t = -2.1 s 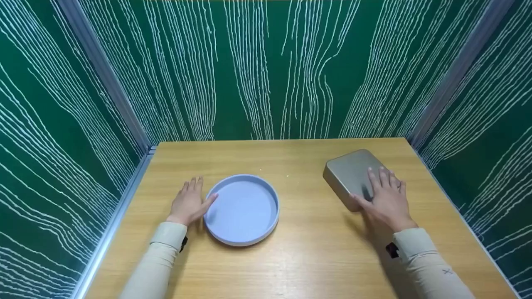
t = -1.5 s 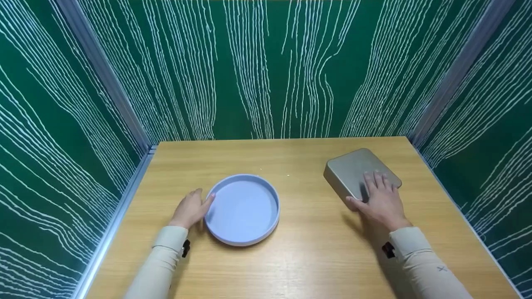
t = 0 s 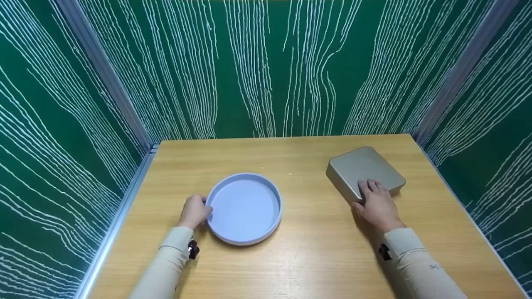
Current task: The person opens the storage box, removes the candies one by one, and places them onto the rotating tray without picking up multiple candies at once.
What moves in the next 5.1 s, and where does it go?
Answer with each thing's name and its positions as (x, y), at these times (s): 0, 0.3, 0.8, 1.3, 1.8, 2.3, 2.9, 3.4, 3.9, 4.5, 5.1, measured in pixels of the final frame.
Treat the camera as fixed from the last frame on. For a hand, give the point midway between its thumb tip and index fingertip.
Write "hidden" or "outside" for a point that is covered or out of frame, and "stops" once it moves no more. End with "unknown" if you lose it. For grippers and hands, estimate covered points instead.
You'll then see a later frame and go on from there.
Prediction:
square metal tin box base: (342, 189) (341, 189) (336, 191) (334, 193) (334, 193) (334, 193) (334, 193) (328, 193) (319, 197) (306, 204) (298, 207)
square metal tin lid: (367, 172) (366, 172) (362, 175) (360, 176) (358, 177) (358, 177) (358, 177) (352, 178) (342, 181) (330, 188) (322, 192)
right hand: (367, 190) (366, 191) (362, 194) (359, 195) (377, 179) (395, 172) (394, 172) (386, 174) (376, 177) (364, 184) (356, 188)

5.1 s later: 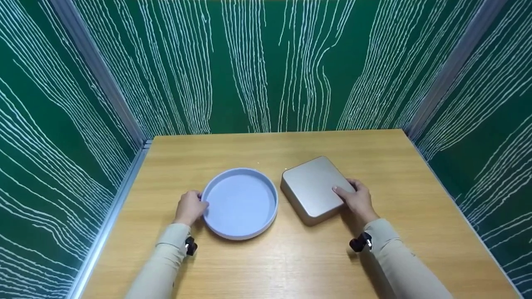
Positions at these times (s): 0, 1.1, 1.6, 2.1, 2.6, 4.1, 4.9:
square metal tin box base: (294, 201) (296, 202) (324, 215) stops
left hand: (216, 199) (286, 178) (305, 184) (305, 189) (306, 192) (308, 201) (307, 202)
right hand: (350, 182) (347, 168) (342, 171) (342, 173) (345, 179) (349, 181) (346, 188)

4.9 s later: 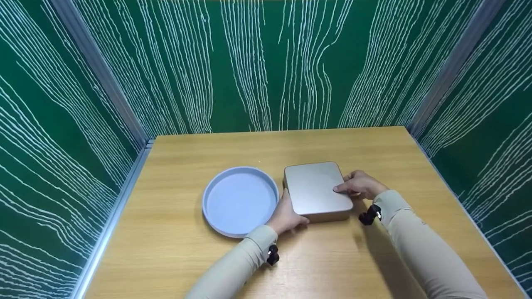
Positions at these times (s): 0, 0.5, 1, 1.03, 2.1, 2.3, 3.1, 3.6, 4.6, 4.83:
square metal tin box base: (324, 217) (325, 217) (324, 217) (324, 217) (324, 216) (324, 215) (324, 215) (323, 215) (319, 208) (318, 207)
square metal tin lid: (318, 188) (318, 188) (318, 188) (318, 188) (318, 185) (318, 184) (317, 183) (318, 178) (337, 155) (344, 154)
right hand: (348, 186) (349, 187) (348, 187) (348, 188) (346, 182) (347, 179) (345, 176) (346, 173) (368, 157) (375, 158)

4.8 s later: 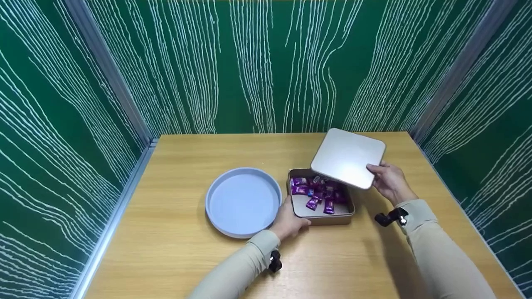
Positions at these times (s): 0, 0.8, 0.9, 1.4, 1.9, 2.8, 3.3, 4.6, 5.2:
square metal tin lid: (348, 158) (375, 162) (379, 163) (385, 172) (389, 180) (386, 184) (385, 185) stops
left hand: (315, 208) (315, 209) (315, 209) (315, 208) (315, 209) (314, 209) (314, 208) (316, 206) (306, 188)
right hand: (378, 162) (400, 171) (401, 173) (409, 181) (410, 188) (412, 197) (415, 201) (408, 206) (408, 206)

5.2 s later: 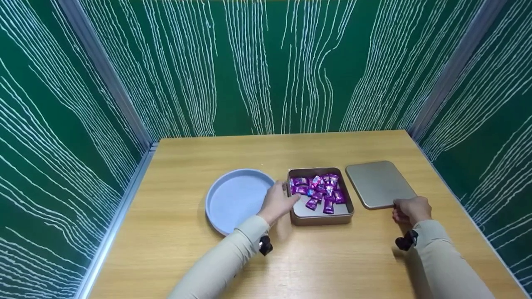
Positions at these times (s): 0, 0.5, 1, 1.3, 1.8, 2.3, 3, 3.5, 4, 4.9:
left hand: (305, 188) (285, 178) (266, 174) (253, 174) (233, 178) (222, 184) (221, 194) stops
right hand: (408, 203) (408, 201) (401, 189) (395, 186) (385, 178) (372, 174) (353, 177) (339, 185) (333, 192) (324, 200)

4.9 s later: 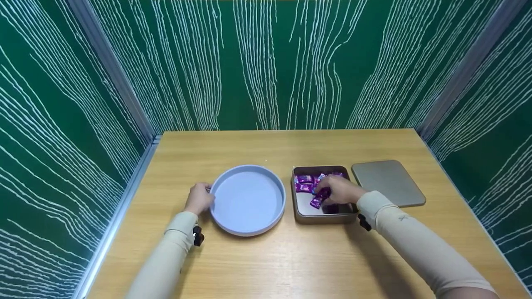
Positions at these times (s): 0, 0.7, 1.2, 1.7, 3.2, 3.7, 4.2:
purple wrapped candy: (316, 203) (314, 204) (313, 204) (309, 203) (280, 181) (260, 187) (249, 195)
right hand: (329, 198) (328, 200) (326, 203) (323, 202) (291, 182) (273, 189) (261, 196)

